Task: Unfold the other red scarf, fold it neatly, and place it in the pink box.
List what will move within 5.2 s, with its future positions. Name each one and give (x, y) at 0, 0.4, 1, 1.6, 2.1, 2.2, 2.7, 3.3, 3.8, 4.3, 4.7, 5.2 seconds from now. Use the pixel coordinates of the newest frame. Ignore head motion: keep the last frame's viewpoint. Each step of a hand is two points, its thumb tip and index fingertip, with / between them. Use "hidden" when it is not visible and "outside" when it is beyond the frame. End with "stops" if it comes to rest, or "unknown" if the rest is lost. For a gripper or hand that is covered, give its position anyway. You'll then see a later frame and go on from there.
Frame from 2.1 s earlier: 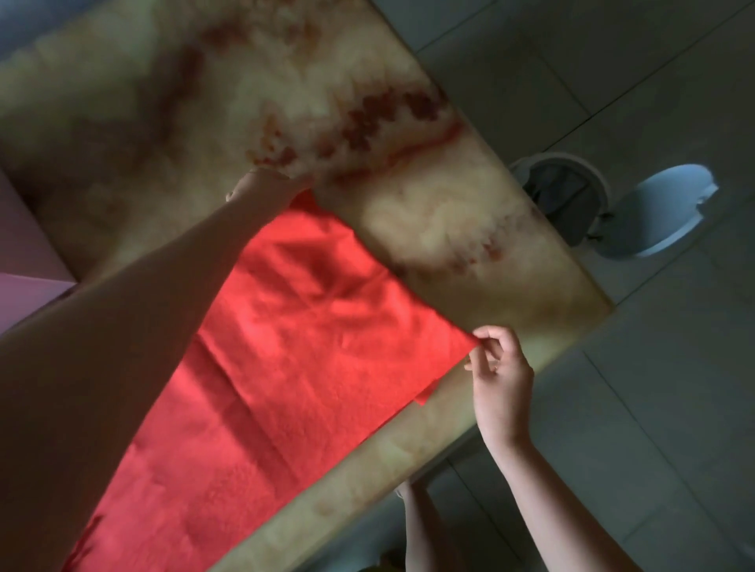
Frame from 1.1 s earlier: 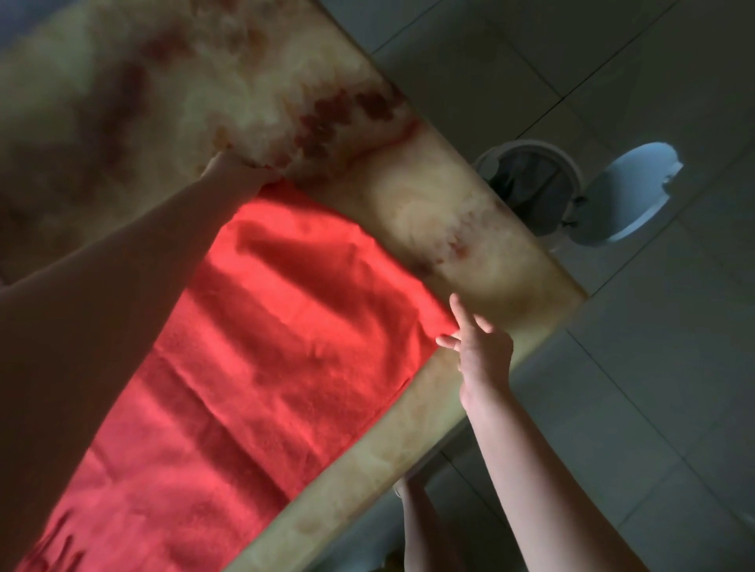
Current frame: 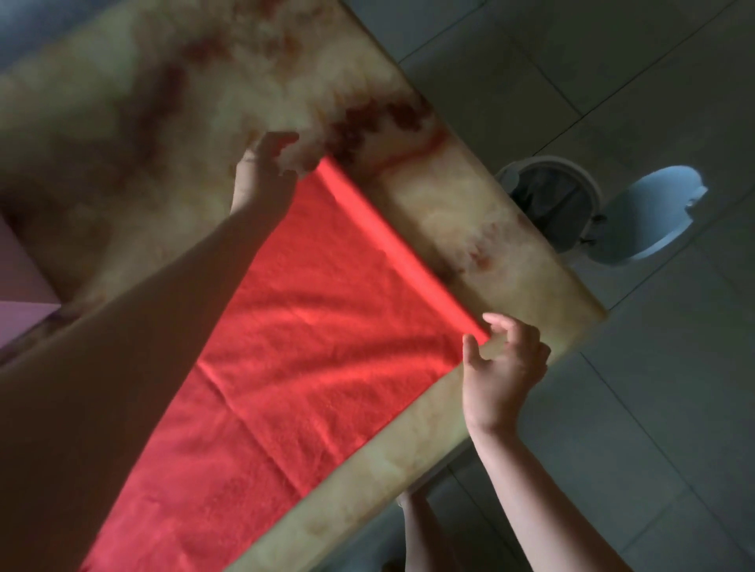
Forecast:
red fringed scarf: (277, 377) (248, 414) (248, 414) (224, 419) (208, 423) (210, 421) (210, 418) (192, 407) (175, 416) (154, 407) stops
left hand: (293, 173)/(297, 142) (198, 372)/(192, 327) outside outside outside outside outside outside outside outside outside outside
right hand: (471, 339)/(488, 319) (291, 405)/(291, 360) (117, 496)/(107, 476) outside outside outside outside outside outside outside outside outside

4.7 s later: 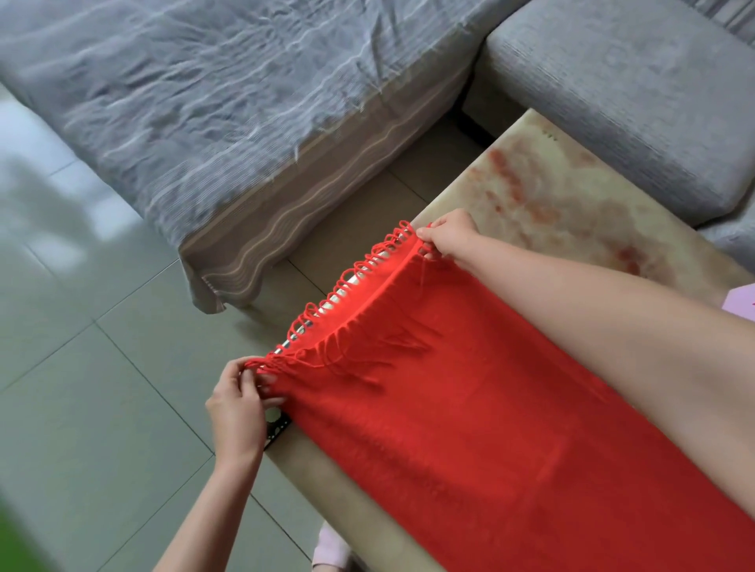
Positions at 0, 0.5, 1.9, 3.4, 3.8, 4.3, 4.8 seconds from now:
red fringed scarf: (507, 425) (489, 414) (492, 421) (494, 422) (489, 420) (485, 418) (489, 412)
left hand: (246, 367)/(264, 363) (233, 353)/(251, 347) (324, 345)/(327, 303) (276, 346)/(258, 341) (286, 354)/(278, 352) (281, 348)/(280, 349) (296, 344)/(288, 337)
right hand: (419, 236)/(426, 236) (404, 232)/(414, 234) (358, 227)/(359, 252) (428, 249)/(429, 236) (411, 238)/(416, 236) (410, 226)/(416, 229) (412, 226)/(419, 225)

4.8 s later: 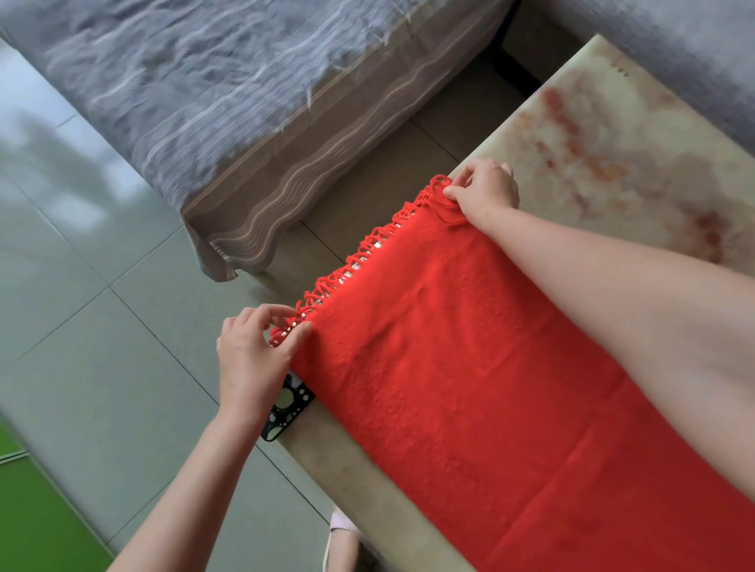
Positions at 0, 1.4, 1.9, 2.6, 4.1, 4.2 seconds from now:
red fringed scarf: (525, 401) (537, 442) (537, 442) (532, 457) (488, 441) (486, 439)
left hand: (309, 323)/(299, 315) (387, 413)/(395, 364) (452, 461)/(463, 402) (629, 411)/(657, 387) (592, 340)/(606, 316) (583, 333)/(598, 312)
right hand: (445, 185)/(453, 184) (489, 291)/(482, 246) (651, 480)/(649, 419) outside outside outside

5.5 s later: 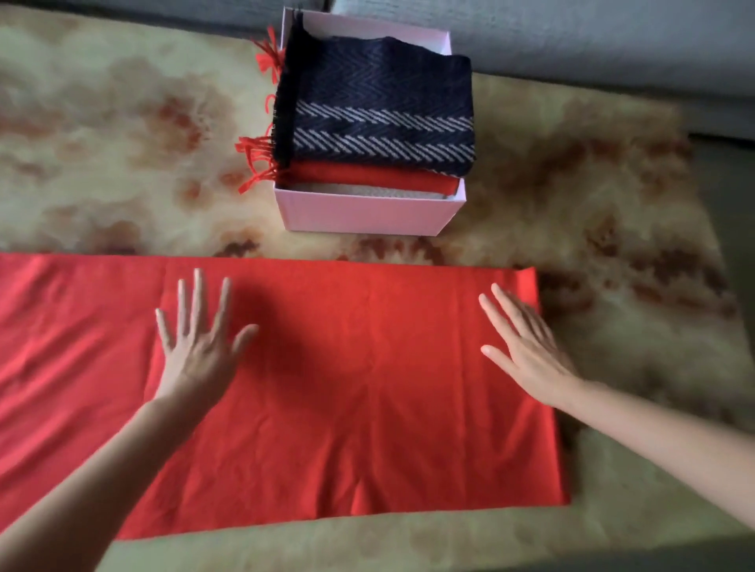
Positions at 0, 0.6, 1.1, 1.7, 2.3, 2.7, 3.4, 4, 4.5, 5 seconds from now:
red fringed scarf: (260, 389) (260, 389) (260, 389) (260, 389) (286, 360) (291, 352) (290, 345) (270, 354) (221, 366) (210, 377)
left hand: (256, 324)/(223, 280) (373, 343)/(353, 299) (501, 338)/(511, 293) (524, 326)/(537, 289) (557, 304)/(523, 275) (548, 296)/(514, 270) (537, 281)/(511, 264) (519, 270)/(516, 265) (415, 258)/(417, 257) (233, 256)/(231, 252)
right hand: (482, 344)/(485, 294) (536, 410)/(539, 360) (579, 468)/(540, 416) (573, 473)/(554, 437) (557, 478)/(572, 473) (550, 472)/(570, 475) (563, 482)/(570, 480) (555, 497)/(564, 495) (460, 522)/(490, 527) (270, 538)/(293, 539)

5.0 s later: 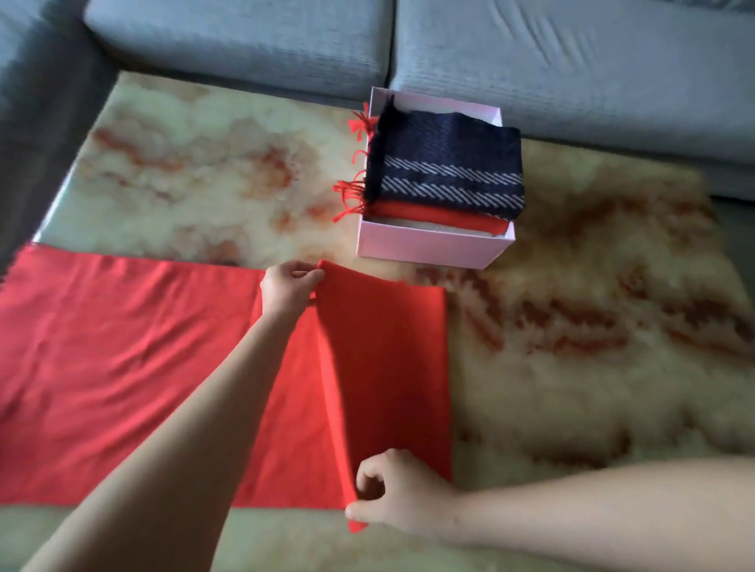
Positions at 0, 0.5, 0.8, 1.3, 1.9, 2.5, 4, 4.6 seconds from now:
red fringed scarf: (254, 389) (199, 380) (175, 373) (163, 367) (147, 363) (137, 359) (127, 382) (133, 375)
left hand: (319, 273)/(317, 269) (211, 271)/(211, 266) (149, 269)/(149, 264) (74, 251)/(74, 245) (29, 251)/(31, 244) outside/(5, 240) outside (295, 499)/(273, 479)
right hand: (345, 508)/(368, 508) (202, 498)/(215, 499) (94, 509)/(114, 508) outside outside outside (228, 334)/(222, 322) (301, 295)/(322, 287)

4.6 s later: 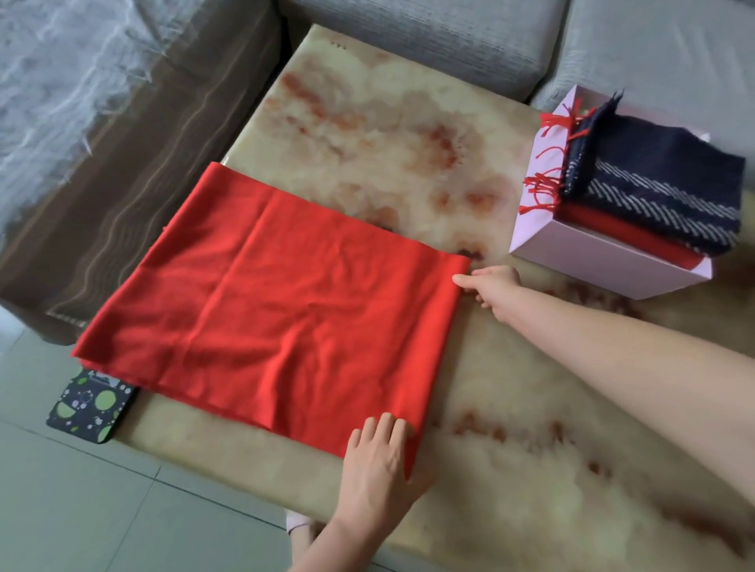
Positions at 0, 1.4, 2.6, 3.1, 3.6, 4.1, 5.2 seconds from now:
red fringed scarf: (283, 313) (393, 343) (585, 416) (608, 425) (599, 422) (599, 422) (622, 434)
left hand: (430, 478)/(407, 451) (513, 504)/(510, 473) outside/(728, 557) outside (570, 453)/(536, 403) (527, 426)/(497, 380) outside/(746, 389)
right hand: (452, 278)/(467, 276) (550, 306)/(569, 305) (738, 386)/outside outside (720, 511)/(752, 504) (715, 535)/(749, 535) outside

